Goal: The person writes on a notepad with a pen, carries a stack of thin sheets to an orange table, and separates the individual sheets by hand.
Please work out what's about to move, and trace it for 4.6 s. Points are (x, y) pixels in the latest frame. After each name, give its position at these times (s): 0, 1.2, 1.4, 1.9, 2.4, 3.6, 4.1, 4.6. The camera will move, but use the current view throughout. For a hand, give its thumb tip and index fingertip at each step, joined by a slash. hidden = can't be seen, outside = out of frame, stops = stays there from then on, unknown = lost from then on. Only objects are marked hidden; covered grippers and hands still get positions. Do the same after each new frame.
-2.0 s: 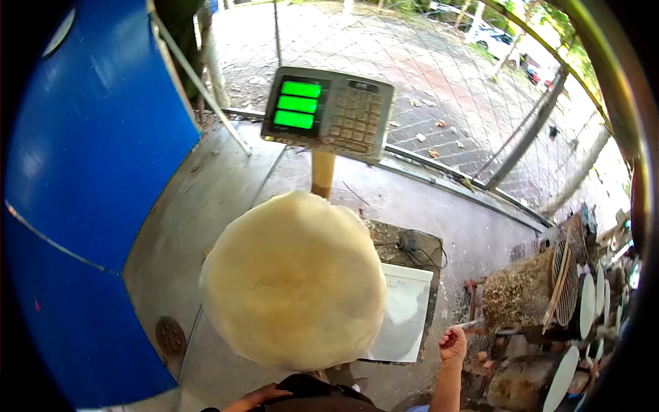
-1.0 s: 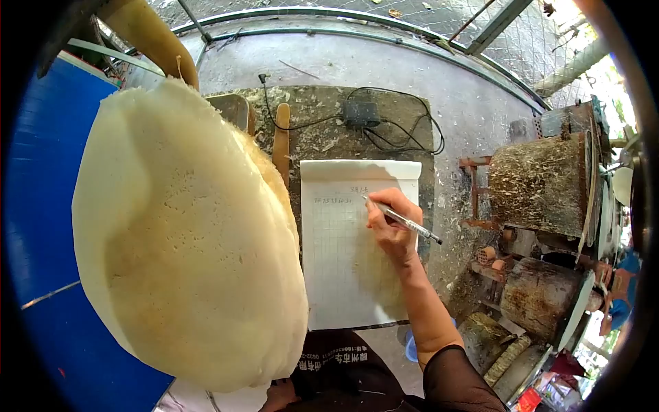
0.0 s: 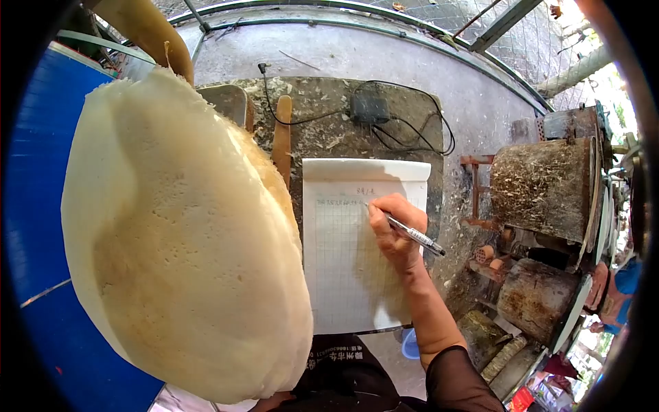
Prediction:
ballpoint pen: (408, 230) (409, 229) (425, 215) (382, 223) stops
stack of thin round dough sheets: (187, 239) (187, 239) (187, 239) (187, 239) (169, 239) (163, 248) stops
left hand: (296, 391)/(282, 370) (296, 392)/(280, 366) (295, 394)/(279, 367) (191, 360)/(205, 359) (69, 259)/(86, 246) (106, 294)/(118, 297) unknown
right hand: (375, 209)/(376, 207) (378, 206)/(379, 207) (389, 199)/(386, 208) (360, 283)/(392, 284) (336, 307)/(317, 305) outside unknown

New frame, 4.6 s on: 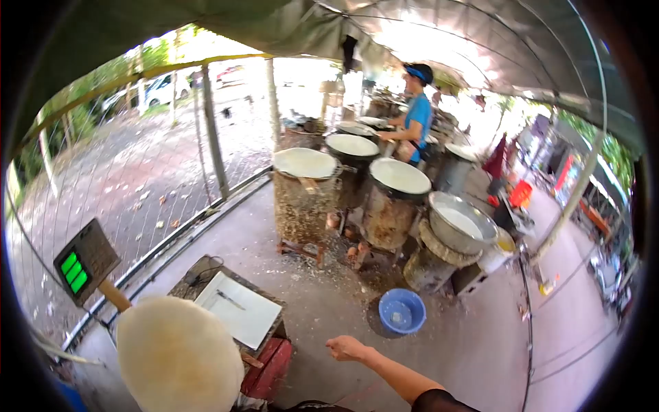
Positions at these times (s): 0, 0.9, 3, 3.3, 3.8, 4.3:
left hand: outside/(212, 411) (269, 402)/(274, 401) unknown
right hand: (332, 352)/(331, 349) (405, 397)/(406, 396) unknown

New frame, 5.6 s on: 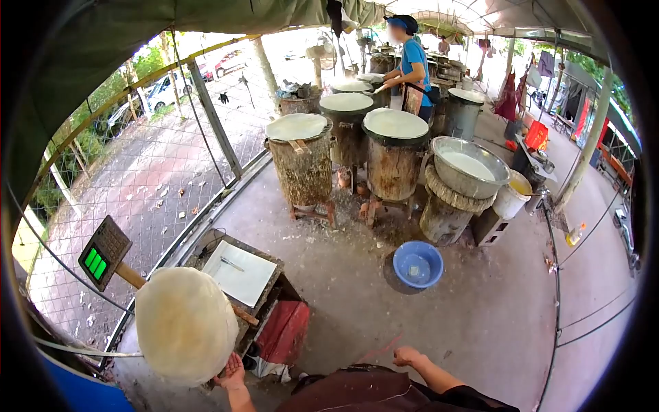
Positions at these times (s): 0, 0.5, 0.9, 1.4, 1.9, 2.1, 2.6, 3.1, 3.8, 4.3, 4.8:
stack of thin round dough sheets: (185, 324) (185, 324) (185, 324) (185, 324) (185, 324) (185, 324) (183, 325) (173, 322) (168, 324) (174, 327) (169, 325)
left hand: (210, 372)/(224, 356) (207, 381)/(219, 362) (204, 381)/(214, 365) (202, 376)/(206, 367) (201, 374)/(205, 367) (202, 371)/(207, 365) (200, 377)/(204, 364) (177, 373)/(183, 356) (166, 371)/(167, 364) (180, 372)/(176, 371) (179, 380)/(181, 373)
right hand: (395, 361)/(397, 358) (396, 363)/(397, 359) (398, 362)/(400, 360) (406, 362)/(408, 360) (400, 356)/(403, 352) (396, 355)/(399, 351) (366, 355)/(369, 353) (224, 308)/(208, 318) (210, 279)/(202, 294) (212, 289)/(217, 297) (190, 277)/(196, 291)

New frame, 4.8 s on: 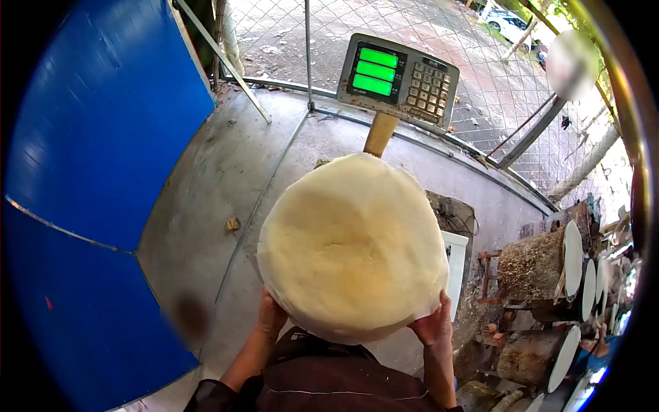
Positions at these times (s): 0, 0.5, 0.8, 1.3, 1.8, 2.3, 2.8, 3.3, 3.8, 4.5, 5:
stack of thin round dough sheets: (353, 247) (355, 247) (359, 248) (352, 247) (355, 247) (352, 247) (352, 249) (292, 342) outside hidden (92, 407)
left hand: (276, 285)/(286, 274) (304, 305)/(308, 288) (287, 293)/(297, 277) (270, 287)/(287, 272) (284, 299)/(286, 268) (269, 280)/(287, 264) (259, 288)/(285, 269) outside/(223, 394) unknown
right hand: (446, 292)/(422, 284) (462, 287)/(417, 282) (460, 281)/(420, 274) (456, 242)/(422, 247) (436, 236)/(427, 234) (435, 233)/(419, 230) (431, 233)/(416, 230) (362, 341)/(371, 320) outside unknown

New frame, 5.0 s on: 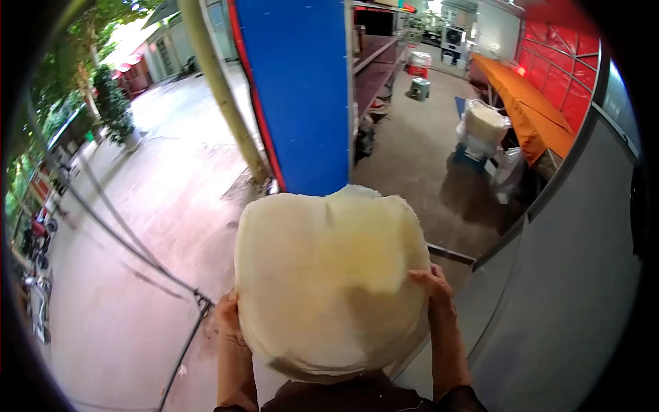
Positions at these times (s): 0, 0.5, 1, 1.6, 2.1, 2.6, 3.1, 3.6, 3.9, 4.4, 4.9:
stack of thin round dough sheets: (332, 281) (424, 167) (443, 121) (427, 77) (442, 67) (452, 59) (485, 67) (512, 87) stops
left hand: (232, 295)/(247, 284) (389, 112)/(398, 118) (410, 81)/(418, 87) (412, 52)/(415, 57) (430, 45)/(433, 51) (446, 41)/(447, 46) (474, 47)/(478, 52) (501, 68)/(501, 70) (503, 75)/(503, 76) stops
right hand: (414, 272)/(409, 263) (482, 152)/(480, 151) (480, 102)/(479, 102) (452, 67)/(450, 69) (462, 60)/(460, 61) (468, 57)/(467, 58) (495, 60)/(496, 61) (521, 79)/(525, 82) (507, 74)/(512, 74) (505, 75)/(509, 75) (510, 72)/(511, 71)

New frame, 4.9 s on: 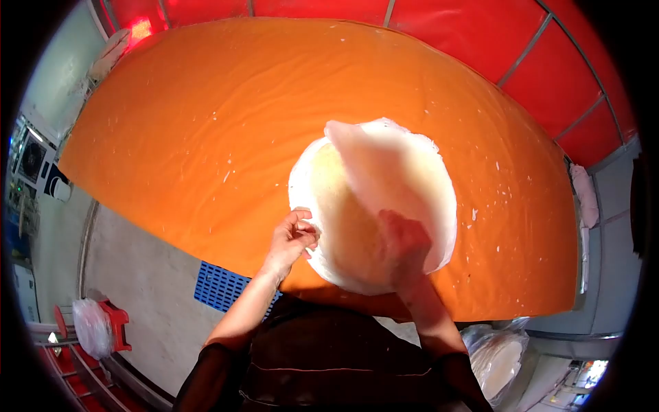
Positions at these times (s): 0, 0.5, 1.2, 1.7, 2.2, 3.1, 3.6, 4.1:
thin round dough sheet: (389, 180) (382, 201) (498, 218) stops
thin round dough sheet: hidden hidden hidden (386, 200) (469, 170) (534, 250) stops
left hand: (313, 236)/(312, 217) (320, 238)/(315, 207) (318, 244)/(319, 227) (322, 241)/(318, 215) (314, 230)/(308, 208) (351, 225)/(334, 203) (356, 230)/(344, 197) (360, 221)/(341, 197)
right hand: (382, 233)/(380, 217) (368, 230)/(370, 223) (479, 210)/(491, 197) (346, 262)/(361, 213) (502, 185)/(497, 187) (405, 261)/(421, 201) (371, 247)/(380, 199) (376, 228)/(373, 217)

